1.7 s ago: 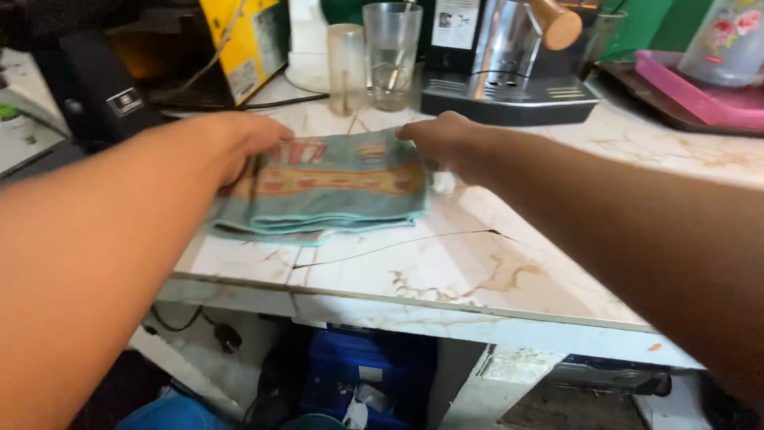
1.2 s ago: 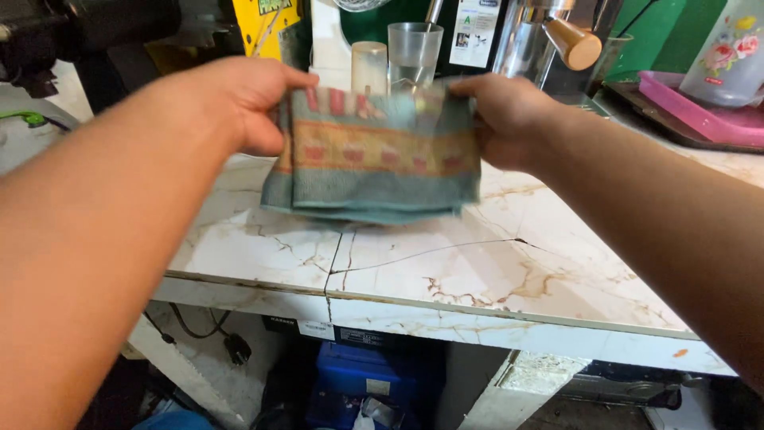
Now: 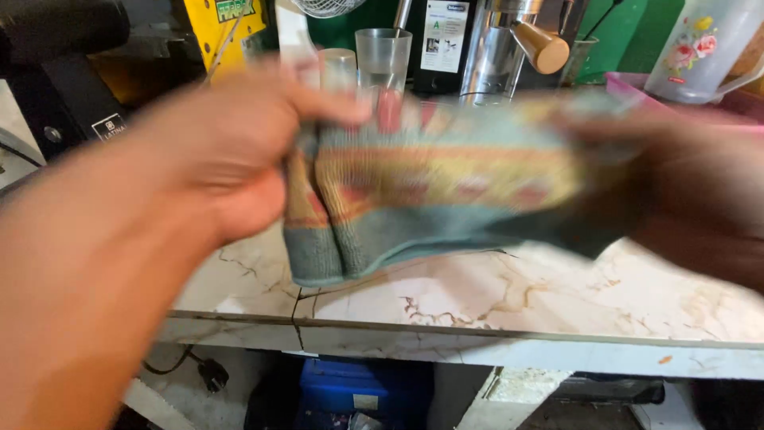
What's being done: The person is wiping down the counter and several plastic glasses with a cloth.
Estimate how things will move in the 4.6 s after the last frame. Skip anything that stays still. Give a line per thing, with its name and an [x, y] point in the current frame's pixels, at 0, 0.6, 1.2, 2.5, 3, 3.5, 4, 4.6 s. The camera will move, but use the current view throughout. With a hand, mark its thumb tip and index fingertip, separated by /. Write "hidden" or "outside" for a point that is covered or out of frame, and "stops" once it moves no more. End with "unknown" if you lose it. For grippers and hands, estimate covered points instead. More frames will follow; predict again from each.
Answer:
teal patterned cloth: [448, 185] [405, 219] [440, 282] [646, 289] hidden hidden hidden hidden
left hand: [368, 93]/[373, 74] [347, 150]/[347, 122] [447, 257]/[436, 208] outside/[670, 214] outside outside outside outside
right hand: [504, 183]/[483, 204] [509, 160]/[498, 173] [448, 266]/[450, 209] outside outside unknown

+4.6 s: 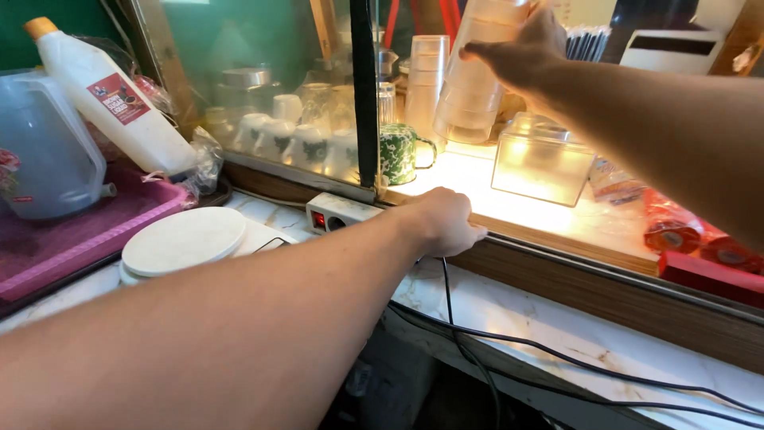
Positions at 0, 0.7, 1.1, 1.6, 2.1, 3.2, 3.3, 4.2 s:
frosted plastic glass: [472, 90] [148, 181] outside hidden hidden hidden hidden hidden
clear plastic glass: [479, 68] [122, 142] hidden hidden hidden hidden hidden hidden
frosted plastic glass: [486, 48] [177, 84] hidden hidden hidden hidden hidden hidden
translucent plastic glass: [493, 27] [193, 38] hidden hidden hidden hidden hidden hidden
left hand: [486, 237]/[457, 221] [171, 296]/[60, 200] unknown
right hand: [465, 62]/[515, 29] [91, 142]/[219, 81] unknown

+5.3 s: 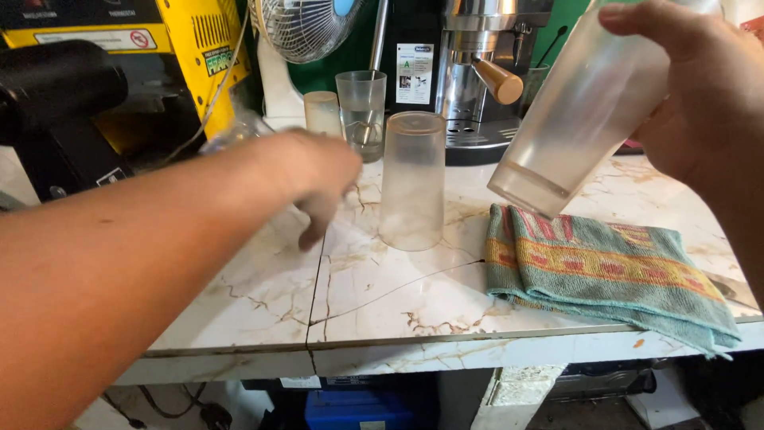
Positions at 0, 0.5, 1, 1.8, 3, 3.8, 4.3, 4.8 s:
teal patterned cloth: [603, 272] [603, 272] [603, 272] [603, 272] [644, 345] outside outside hidden
clear plastic glass: [251, 141] [277, 189] stops
frosted plastic glass: [579, 119] [560, 156] [544, 195] [489, 187] [507, 169] stops
translucent plastic glass: [599, 90] [573, 128] [571, 181] [624, 126] [574, 160] [581, 172] [696, 377] hidden
left hand: [307, 243]/[322, 197] [326, 253]/[335, 248] [543, 259]/[477, 181] [496, 184]/[440, 149] [495, 156]/[467, 103] [612, 161]/[541, 116] outside/[664, 263] unknown
right hand: [618, 15]/[613, 0] [575, 70]/[573, 56] [603, 123]/[549, 142] [585, 211]/[536, 166] [708, 396]/[646, 315] unknown

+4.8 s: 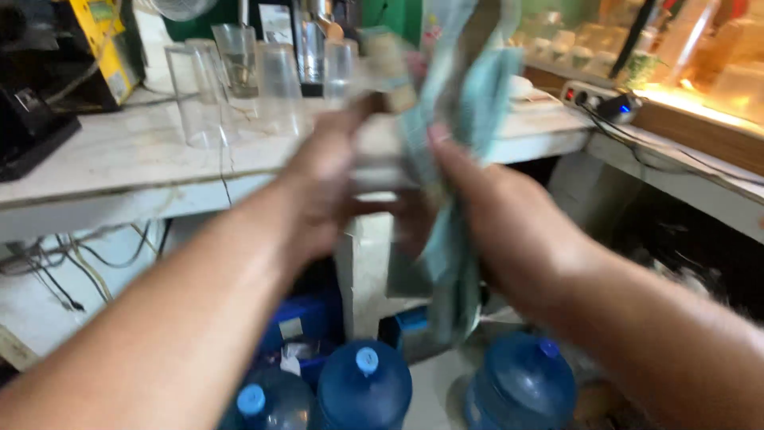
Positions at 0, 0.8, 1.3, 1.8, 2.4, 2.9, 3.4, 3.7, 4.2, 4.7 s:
translucent plastic glass: [384, 161] outside hidden hidden hidden hidden hidden hidden hidden hidden
left hand: [401, 103]/[439, 128] outside unknown
right hand: [440, 130]/[404, 183] outside unknown

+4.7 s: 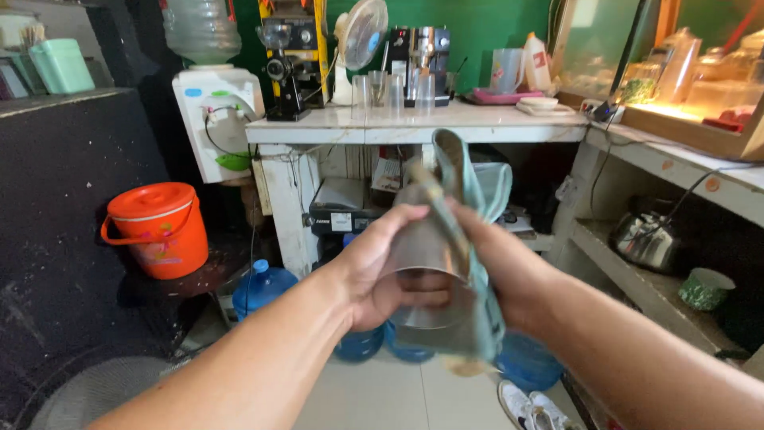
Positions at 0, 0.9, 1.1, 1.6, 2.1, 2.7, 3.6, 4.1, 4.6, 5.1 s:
teal patterned cloth: [468, 245] [479, 226] [457, 244] [458, 243] [491, 212] [491, 241] [478, 233] [444, 239] [462, 232] [419, 261]
translucent plastic glass: [424, 257] [434, 236] [409, 233] [409, 220] [445, 213] [445, 241] [427, 231] [392, 228] [407, 244] [372, 244]
left hand: [410, 207]/[444, 235] [413, 181]/[443, 206] [403, 171]/[442, 199] [419, 170]/[444, 202] [425, 155]/[453, 186] [430, 178]/[458, 208] [404, 164]/[445, 193] [398, 164]/[433, 190] [394, 190]/[423, 206] [374, 185]/[403, 202]
right hand: [441, 207]/[408, 251] [448, 172]/[408, 210] [437, 183]/[408, 225] [439, 180]/[405, 215] [453, 151]/[419, 198] [461, 174]/[414, 221] [435, 164]/[405, 214] [418, 177]/[395, 223] [418, 178]/[398, 214] [405, 191]/[380, 234]

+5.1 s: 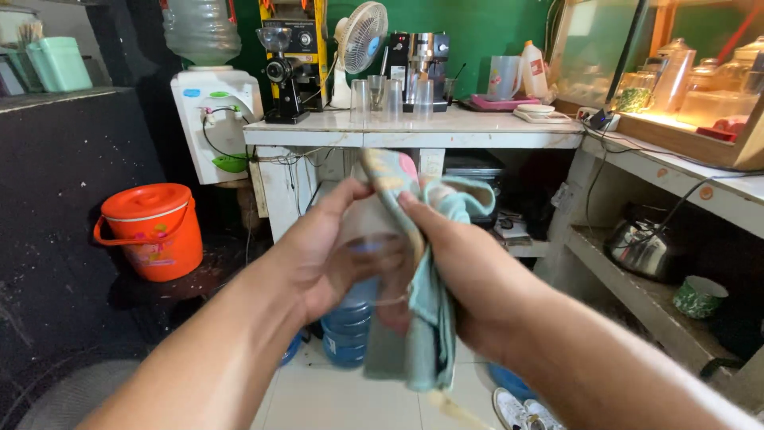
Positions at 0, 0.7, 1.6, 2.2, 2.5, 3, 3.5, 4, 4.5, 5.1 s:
teal patterned cloth: [424, 263] [453, 250] [461, 274] [447, 284] [436, 288] [461, 258] [459, 270] [471, 270] [429, 270] [432, 275]
translucent plastic glass: [376, 245] [399, 257] [414, 265] [399, 260] [388, 261] [408, 262] [405, 246] [419, 262] [379, 246] [386, 250]
left hand: [379, 186]/[408, 203] [367, 202]/[399, 214] [388, 213]/[414, 229] [386, 213]/[375, 220] [392, 209]/[368, 212] [403, 209]/[404, 214] [385, 208]/[410, 221] [417, 219]/[429, 230] [387, 190]/[407, 209] [379, 205]/[404, 223]
right hand: [411, 192]/[385, 235] [413, 190]/[384, 237] [417, 210]/[394, 252] [410, 217]/[381, 255] [411, 213]/[382, 249] [430, 189]/[389, 230] [427, 201]/[396, 246] [434, 189]/[398, 231] [426, 184]/[385, 230] [415, 198]/[385, 250]

